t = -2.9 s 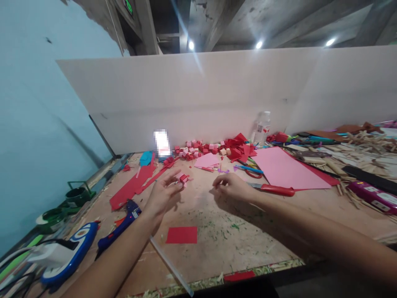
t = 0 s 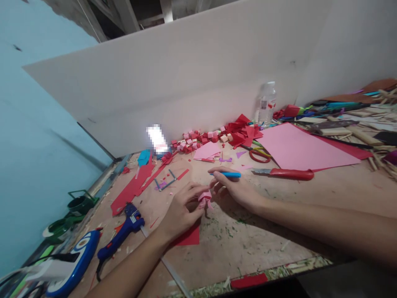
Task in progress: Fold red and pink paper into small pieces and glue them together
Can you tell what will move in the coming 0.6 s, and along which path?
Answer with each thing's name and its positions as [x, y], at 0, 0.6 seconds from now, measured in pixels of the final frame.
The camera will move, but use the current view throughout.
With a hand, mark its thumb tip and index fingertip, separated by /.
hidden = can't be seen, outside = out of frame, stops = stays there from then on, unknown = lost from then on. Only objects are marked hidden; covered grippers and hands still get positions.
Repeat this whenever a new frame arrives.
blue pen-shaped craft tool: [226, 175] [221, 186]
left hand: [206, 203]/[213, 190] [204, 195]/[206, 183]
right hand: [213, 172]/[210, 174] [206, 206]/[202, 176]

